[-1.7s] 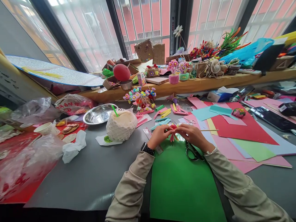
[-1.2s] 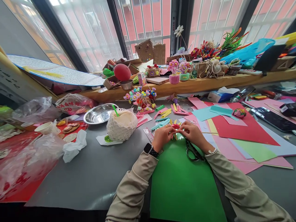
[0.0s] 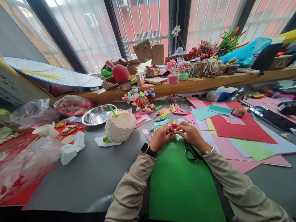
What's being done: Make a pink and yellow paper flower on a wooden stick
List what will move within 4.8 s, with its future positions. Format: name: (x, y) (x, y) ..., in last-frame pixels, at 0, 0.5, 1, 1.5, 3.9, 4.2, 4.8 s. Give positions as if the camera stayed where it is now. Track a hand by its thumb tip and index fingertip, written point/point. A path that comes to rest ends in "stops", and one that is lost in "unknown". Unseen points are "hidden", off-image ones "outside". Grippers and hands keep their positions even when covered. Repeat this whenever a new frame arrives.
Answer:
thin wooden stick: (194, 131) (194, 130) (190, 129) (186, 129) stops
left hand: (174, 133)/(174, 133) (173, 131)/(175, 130) (167, 122)/(166, 120) (174, 129)/(176, 129) unknown

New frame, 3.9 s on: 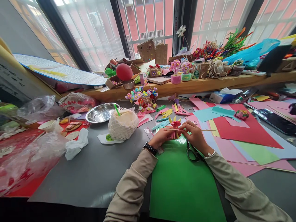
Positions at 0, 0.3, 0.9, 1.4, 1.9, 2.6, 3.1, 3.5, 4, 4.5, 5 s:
pink and yellow paper flower: (175, 128) (175, 128) (176, 127) (176, 128) (177, 128) (178, 125) (177, 126) (173, 124) (175, 133) stops
thin wooden stick: (190, 130) (190, 130) (190, 130) (186, 128) (185, 130) (190, 129) (194, 129) (202, 130) (199, 121) stops
right hand: (178, 130)/(179, 131) (178, 130)/(178, 131) (179, 130)/(179, 131) (181, 129)/(183, 124) (179, 131)/(179, 130) (180, 128)/(181, 128) (185, 124)/(185, 119) (190, 121)/(187, 116) (177, 132)/(174, 132) (177, 131)/(175, 134) (179, 128)/(181, 127)

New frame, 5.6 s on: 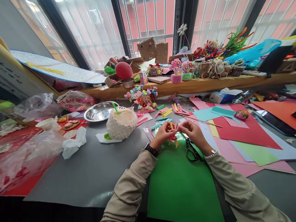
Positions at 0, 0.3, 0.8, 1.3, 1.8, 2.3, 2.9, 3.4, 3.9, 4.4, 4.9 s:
pink and yellow paper flower: (173, 134) (173, 134) (173, 133) (174, 133) (174, 135) (174, 141) (175, 139) (175, 141) (176, 142) stops
left hand: (179, 131)/(174, 127) (179, 130)/(174, 126) (177, 128)/(173, 125) (179, 130)/(174, 126) (181, 132)/(176, 127) (177, 130)/(175, 129) (178, 132)/(176, 129) (178, 135)/(176, 132) stops
right hand: (180, 127)/(182, 128) (180, 127)/(181, 125) (180, 128)/(178, 125) (180, 128)/(178, 125) (178, 129)/(179, 128) (177, 131)/(179, 131) (178, 131)/(180, 130) (179, 133)/(179, 132) (179, 134)/(179, 133) (178, 135)/(179, 134) (176, 135)/(179, 134)

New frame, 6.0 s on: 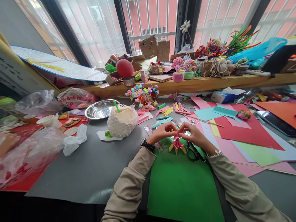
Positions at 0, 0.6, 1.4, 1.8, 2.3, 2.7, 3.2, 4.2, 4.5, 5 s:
left hand: (179, 134)/(176, 132) (179, 134)/(176, 132) (180, 133)/(175, 132) (181, 133)/(175, 132) (180, 131)/(178, 128) (179, 130)/(176, 128) stops

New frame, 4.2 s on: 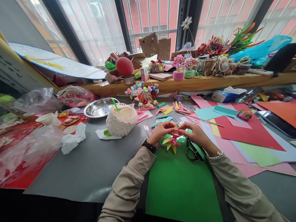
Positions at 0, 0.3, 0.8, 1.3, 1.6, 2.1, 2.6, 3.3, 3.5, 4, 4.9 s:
pink and yellow paper flower: (173, 140) (174, 139) (173, 141) (172, 139) (172, 140) (170, 139) (170, 135) (176, 129) (176, 130) (177, 126) (178, 125)
left hand: (178, 130)/(176, 129) (177, 127)/(175, 127) (178, 128)/(176, 129) (177, 127)/(175, 128) (176, 127)/(175, 128) (176, 127)/(174, 128) (174, 124)/(175, 124) (180, 130)/(181, 126) (178, 128)/(181, 126) (179, 131)/(179, 122) (180, 130)/(177, 123)
right hand: (179, 131)/(178, 132) (179, 129)/(179, 130) (177, 131)/(177, 132) (177, 130)/(177, 132) (177, 131)/(175, 132) (176, 133)/(175, 132) (178, 130)/(177, 129) (182, 125)/(181, 125) (181, 126)/(181, 125) (183, 124)/(183, 123) (182, 125)/(183, 122)

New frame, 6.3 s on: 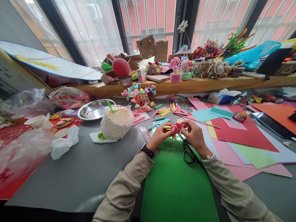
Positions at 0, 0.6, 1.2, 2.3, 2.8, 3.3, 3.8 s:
pink and yellow paper flower: (175, 128) (175, 129) (174, 129) (172, 135) stops
left hand: (177, 133)/(175, 126) (177, 133)/(175, 127) (177, 133)/(175, 127) (172, 128)/(173, 125) (165, 120)/(172, 125) (172, 127)/(174, 127) (172, 126)/(171, 127)
right hand: (180, 127)/(180, 125) (179, 127)/(180, 127) (179, 128)/(179, 127) (178, 131)/(175, 131) stops

